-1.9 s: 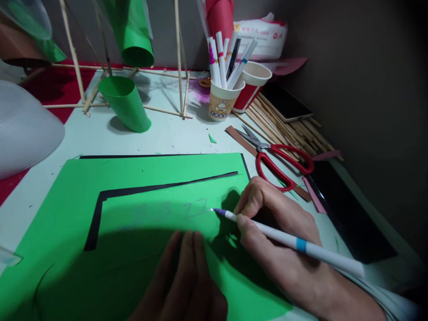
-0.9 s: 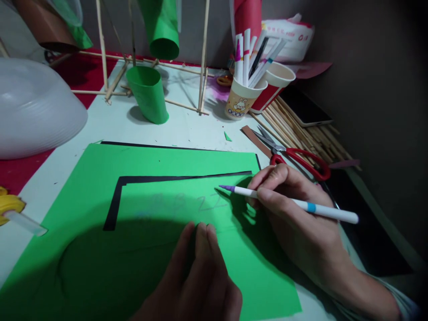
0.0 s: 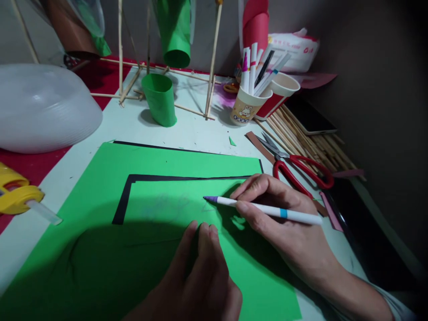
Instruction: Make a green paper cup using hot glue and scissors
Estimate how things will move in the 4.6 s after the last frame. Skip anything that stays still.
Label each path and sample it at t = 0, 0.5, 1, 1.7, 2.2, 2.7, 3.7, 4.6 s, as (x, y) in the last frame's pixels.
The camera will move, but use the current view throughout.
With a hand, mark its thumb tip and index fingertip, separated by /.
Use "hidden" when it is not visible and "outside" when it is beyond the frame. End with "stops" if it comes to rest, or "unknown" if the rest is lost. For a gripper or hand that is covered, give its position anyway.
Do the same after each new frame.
white marker with purple tip and blue band: (263, 210) (261, 211) (263, 210) (271, 210) (277, 215) (280, 212) (292, 211) (291, 212)
left hand: (217, 279)/(216, 276) (217, 279)/(215, 272) (216, 287)/(215, 278) (220, 288)/(219, 275) (218, 284)/(216, 273) (219, 289)/(217, 276) (220, 289)/(217, 274) (223, 288)/(216, 275)
right hand: (236, 201)/(244, 208) (235, 204)/(243, 211) (237, 199)/(245, 208) (244, 199)/(251, 207) (248, 204)/(257, 213) (252, 200)/(262, 208) (257, 198)/(268, 208) (258, 199)/(269, 210)

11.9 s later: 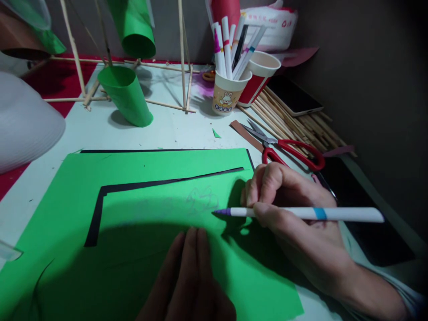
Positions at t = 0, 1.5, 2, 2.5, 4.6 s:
white marker with purple tip and blue band: (298, 213) (269, 232) (268, 232) (273, 231) (293, 179)
right hand: (247, 202)/(267, 211) (231, 215)/(246, 235) (230, 217)/(245, 237) (234, 217)/(253, 235) (271, 171)/(289, 182)

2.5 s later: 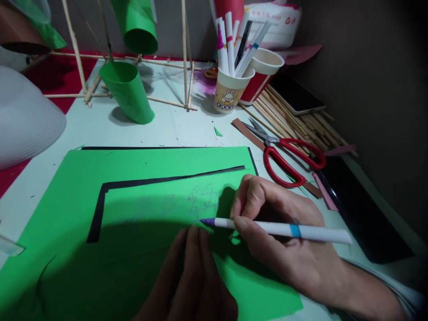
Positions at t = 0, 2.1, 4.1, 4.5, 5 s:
white marker with purple tip and blue band: (276, 228) (296, 177) (280, 208) (284, 210) (292, 200)
left hand: (221, 292)/(216, 272) (220, 302)/(212, 275) unknown
right hand: (237, 214)/(256, 232) (274, 168)/(291, 180) (242, 195)/(256, 210) (244, 198)/(261, 213) (257, 188)/(273, 203)

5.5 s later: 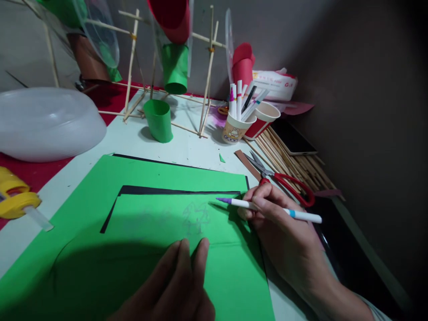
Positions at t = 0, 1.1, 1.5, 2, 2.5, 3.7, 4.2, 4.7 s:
white marker with purple tip and blue band: (270, 210) (290, 213) (282, 218) (280, 224) (281, 230) (280, 232) (280, 237) (278, 240)
left hand: (196, 299)/(196, 292) (235, 293)/(223, 275) (231, 280)/(219, 264) (234, 279)/(217, 276) (234, 283)/(221, 280) (226, 278)/(222, 273) (225, 282)/(221, 271) (227, 284)/(221, 270)
right hand: (255, 195)/(259, 207) (273, 199)/(276, 209) (262, 205)/(267, 220) (255, 211)/(266, 227) (254, 216)/(262, 229) (255, 218)/(265, 227) (255, 223)/(267, 235) (255, 224)/(268, 238)

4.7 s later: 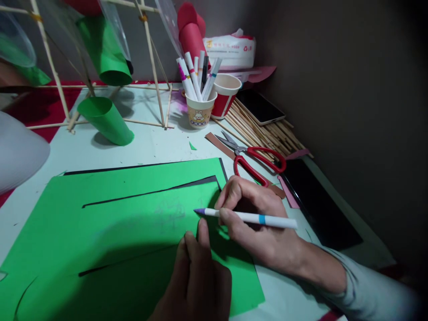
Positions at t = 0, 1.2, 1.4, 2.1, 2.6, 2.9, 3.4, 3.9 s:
white marker with purple tip and blue band: (246, 218) (251, 212) (257, 216) (267, 224) (251, 227) (267, 209) (248, 213) (242, 211)
left hand: (209, 270)/(208, 256) (212, 268)/(209, 260) (212, 267)/(210, 258) (217, 270)/(212, 259) (221, 272)/(213, 258) (220, 272)/(213, 261) stops
right hand: (225, 207)/(237, 218) (228, 202)/(236, 210) (230, 205)/(240, 216) (236, 212)/(250, 224) (226, 215)/(239, 227) (238, 194)/(248, 208) (224, 203)/(232, 213) (219, 204)/(226, 211)

